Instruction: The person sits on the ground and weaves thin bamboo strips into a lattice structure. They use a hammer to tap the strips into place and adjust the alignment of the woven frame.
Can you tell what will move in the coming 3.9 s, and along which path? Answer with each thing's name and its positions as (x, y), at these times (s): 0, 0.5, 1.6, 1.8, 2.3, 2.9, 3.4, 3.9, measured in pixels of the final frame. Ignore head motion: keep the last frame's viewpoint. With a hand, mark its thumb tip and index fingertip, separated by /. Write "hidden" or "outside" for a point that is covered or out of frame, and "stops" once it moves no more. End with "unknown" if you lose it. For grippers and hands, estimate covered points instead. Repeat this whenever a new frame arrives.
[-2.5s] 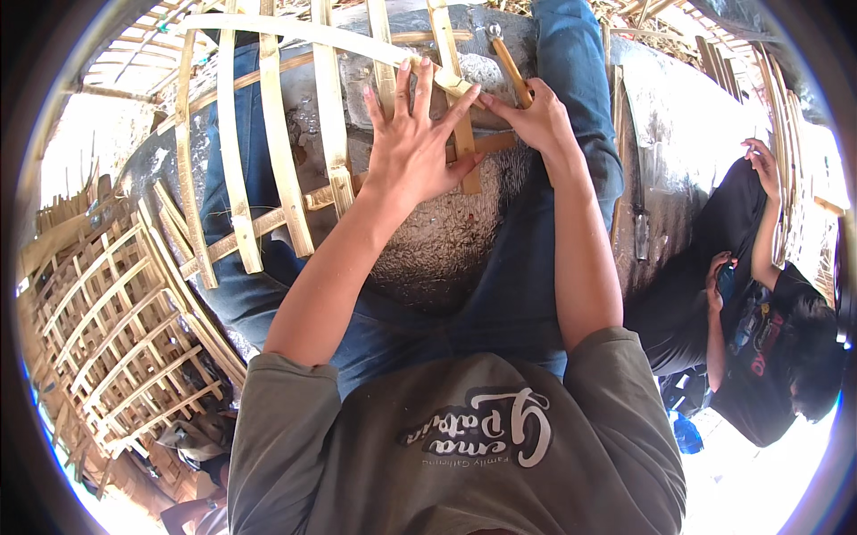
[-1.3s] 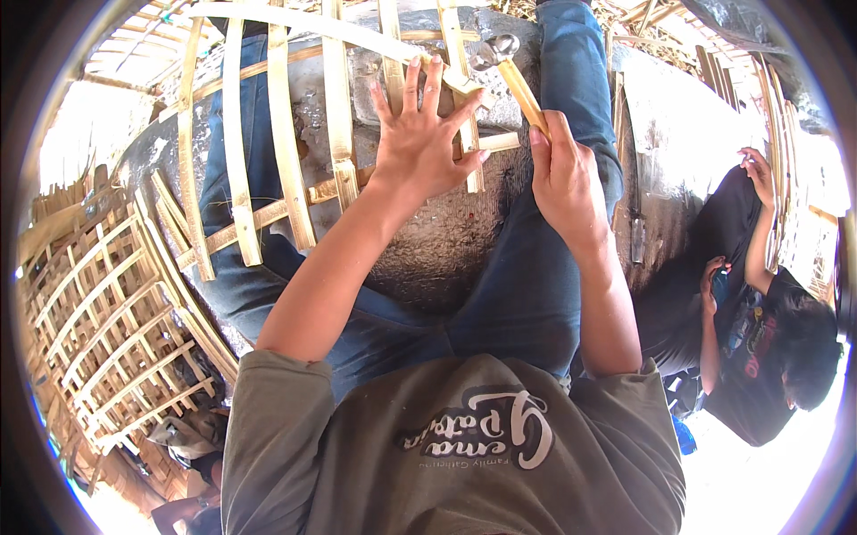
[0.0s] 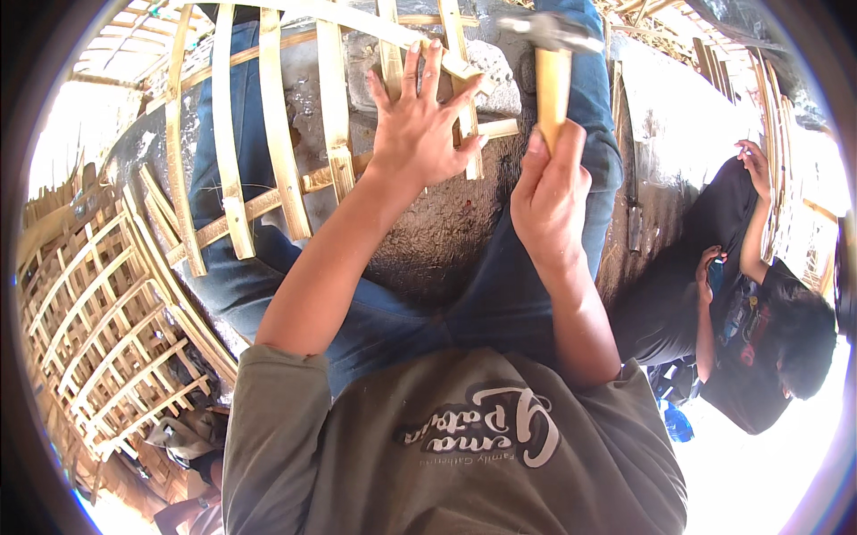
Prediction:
hammer with wooden handle: (552, 94) (511, 103) (538, 103) (560, 94) (563, 87) (536, 82) (534, 100) (577, 102)
long loose bamboo strip: hidden (339, 19) (382, 29) (397, 36) (402, 42) (405, 46) (401, 43) (457, 67)
right hand: (532, 139)/(545, 131) (511, 142)/(523, 135) (552, 124)/(560, 112) (565, 115)/(575, 107) (562, 103)/(573, 95) (557, 106)/(563, 96) (552, 116)/(558, 109) (563, 112)/(570, 106)

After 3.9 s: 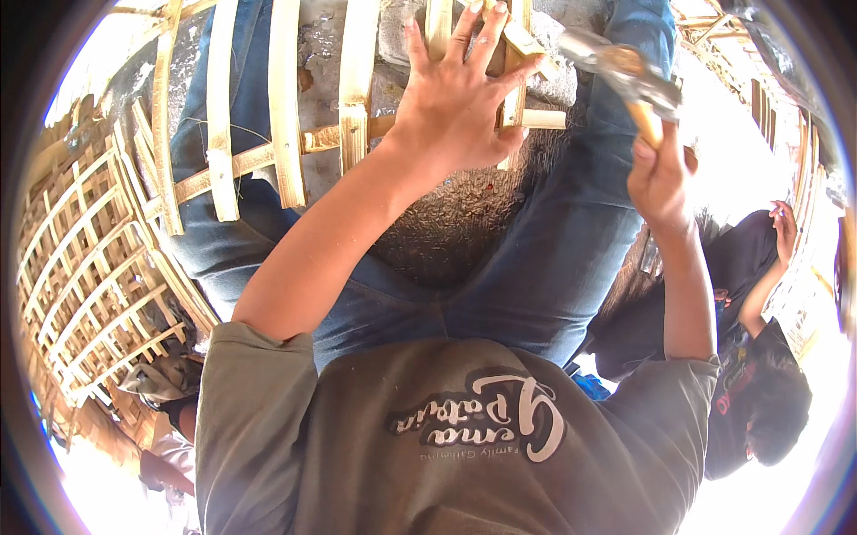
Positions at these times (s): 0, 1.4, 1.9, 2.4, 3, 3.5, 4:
hammer with wooden handle: (643, 118) (612, 59) (592, 62) (580, 51) (581, 43) stops
long loose bamboo strip: (514, 37) outside outside outside outside outside outside
bamboo lattice frame: (356, 43) (356, 43) (356, 43) (356, 13) (349, 3) stops
left hand: (528, 124)/(535, 56) (516, 127)/(536, 59) (513, 128)/(541, 59) (253, 60)/(206, 49) (227, 96)/(192, 77) (371, 7)/outside outside
right hand: (624, 123)/(633, 118) (560, 48)/(601, 61) (536, 57)/(586, 71) (527, 56)/(577, 71) stops

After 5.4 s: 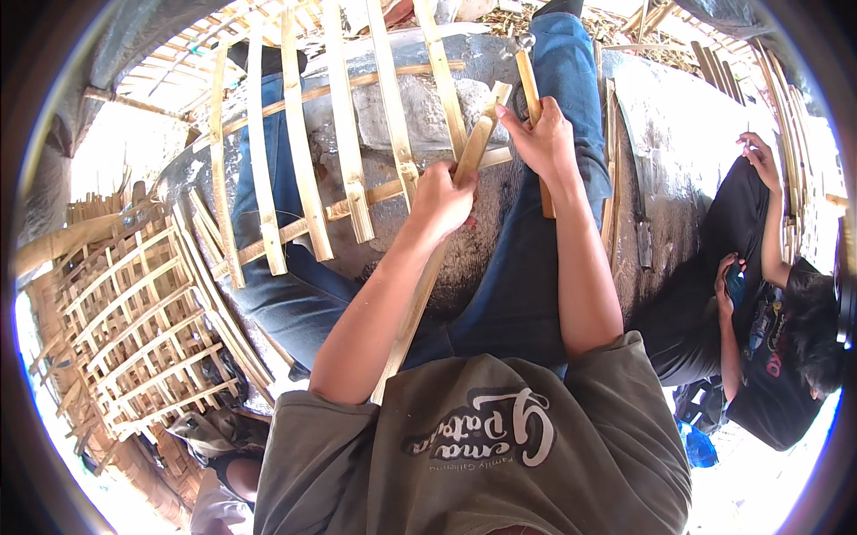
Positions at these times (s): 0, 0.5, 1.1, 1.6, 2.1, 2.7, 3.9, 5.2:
hammer with wooden handle: (533, 104) (528, 103) (528, 107) (526, 103) (526, 108) (571, 126) (535, 133) (554, 104)
left hand: (477, 170)/(472, 182) (461, 167)/(443, 168) (462, 198)/(446, 156) (473, 196)/(449, 170) (438, 251)/(437, 258) (448, 243)/(450, 262) (445, 250)/(448, 273) (448, 245)/(451, 270)
right hand: (492, 109)/(532, 118) (489, 92)/(524, 112) (487, 100)/(528, 116) (489, 96)/(523, 111) (490, 101)/(524, 116) (558, 132)/(557, 130) (528, 140)/(538, 137) (546, 118)/(551, 124)

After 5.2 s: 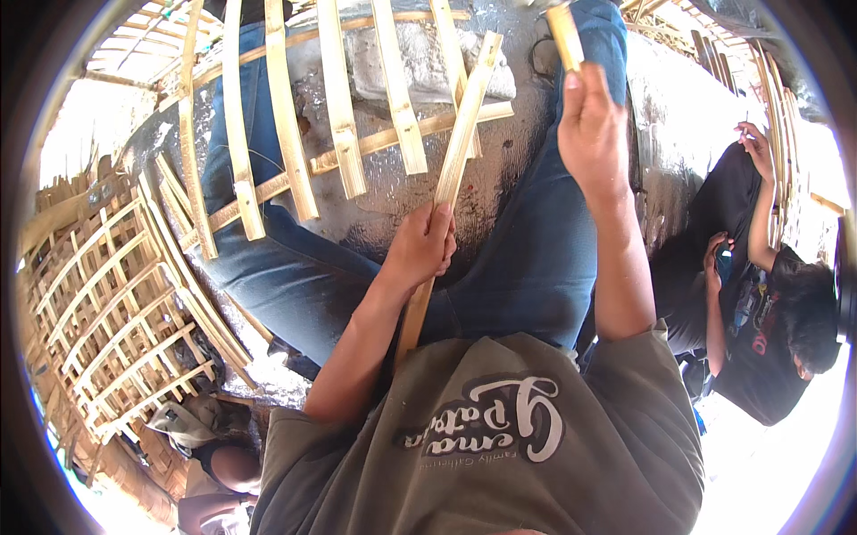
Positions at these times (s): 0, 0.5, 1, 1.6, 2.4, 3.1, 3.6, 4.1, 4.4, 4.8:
hammer with wooden handle: (573, 64) (533, 80) (538, 80) (536, 82) (588, 76) (583, 77) (621, 106) (616, 91) (652, 80) (602, 57)
long loose bamboo strip: (443, 207) (443, 206) (446, 208) (446, 208) (445, 203) (454, 199) (443, 173) (408, 130) (375, 89) (360, 116)
left hand: (446, 203)/(449, 230) (447, 202)/(450, 229) (449, 207)/(452, 232) (451, 207)/(452, 230) (449, 206)/(452, 230) (456, 207)/(456, 237) (437, 221)/(426, 246) (414, 204)/(399, 208) (319, 177)/(310, 166) (283, 204)/(291, 192)
right hand: (565, 76)/(567, 84) (541, 91)/(549, 92) (546, 84)/(552, 81) (541, 90)/(551, 91) (582, 75)/(576, 90) (578, 92)/(580, 98) (631, 102)/(599, 113) (620, 80)/(601, 101) (645, 53)/(633, 65) (588, 28)/(582, 40)

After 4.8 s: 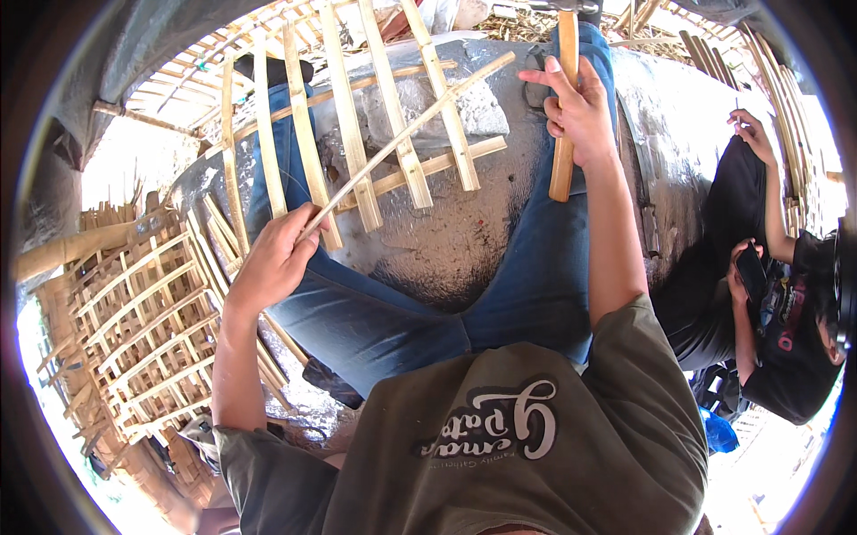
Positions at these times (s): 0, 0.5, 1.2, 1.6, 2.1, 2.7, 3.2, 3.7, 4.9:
hammer with wooden handle: (568, 80) (518, 84) (474, 98) (467, 109) (460, 127) (456, 128) (476, 107) stops
long loose bamboo strip: (372, 163) (330, 137) (338, 83) (334, 85) (327, 82) (333, 86) (340, 88) (350, 92) (353, 89)
bamboo lattice frame: (344, 107) (344, 107) (344, 107) (344, 107) (335, 109) (331, 112) (334, 113) (333, 114) (368, 154)
left hand: (314, 235)/(321, 226) (272, 168)/(282, 146) (295, 86)/(302, 71) (280, 78)/(269, 58) (245, 70)/(218, 90) (255, 58)/(233, 82) (252, 60)/(231, 77) stops
right hand: (547, 57)/(549, 69) (492, 85)/(505, 89) (467, 126)/(482, 111) (461, 131)/(476, 120) (462, 144)/(471, 130) (462, 145)/(470, 128) (469, 133)/(484, 122) (469, 130)/(487, 120) (473, 137)/(487, 122)

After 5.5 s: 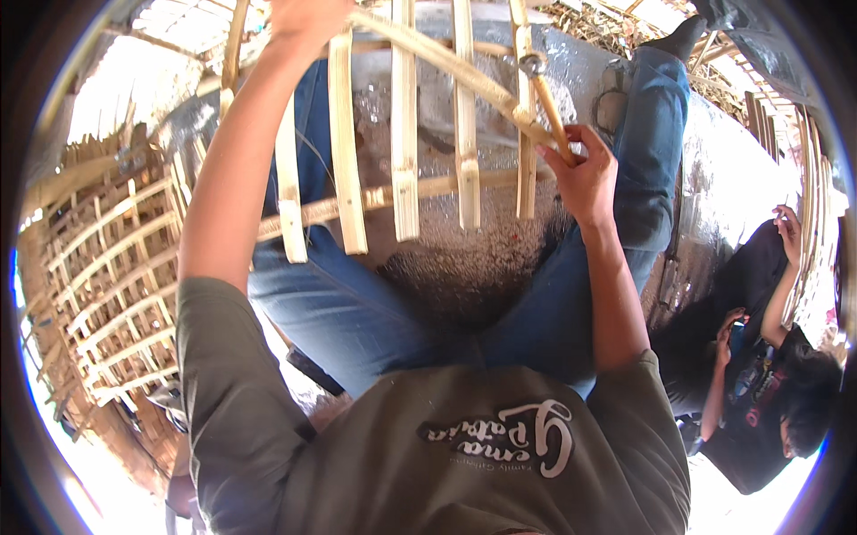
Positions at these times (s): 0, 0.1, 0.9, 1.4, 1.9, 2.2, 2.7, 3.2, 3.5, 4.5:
hammer with wooden handle: (550, 110) (549, 112) (573, 126) (570, 122) (566, 124) (565, 123) (548, 113) stops
long loose bamboo strip: (418, 44) (427, 54) (491, 75) (490, 75) (485, 75) (485, 76) (440, 57) (385, 28) (386, 29) (390, 38)
left hand: outside (411, 3)/outside (467, 49)/(453, 43) (475, 41)/(458, 42) (474, 48)/(454, 46) (481, 47)/(461, 44) (473, 49)/(468, 11) (478, 41)/(452, 1) (477, 40)/(450, 2) (483, 36)/(432, 1)

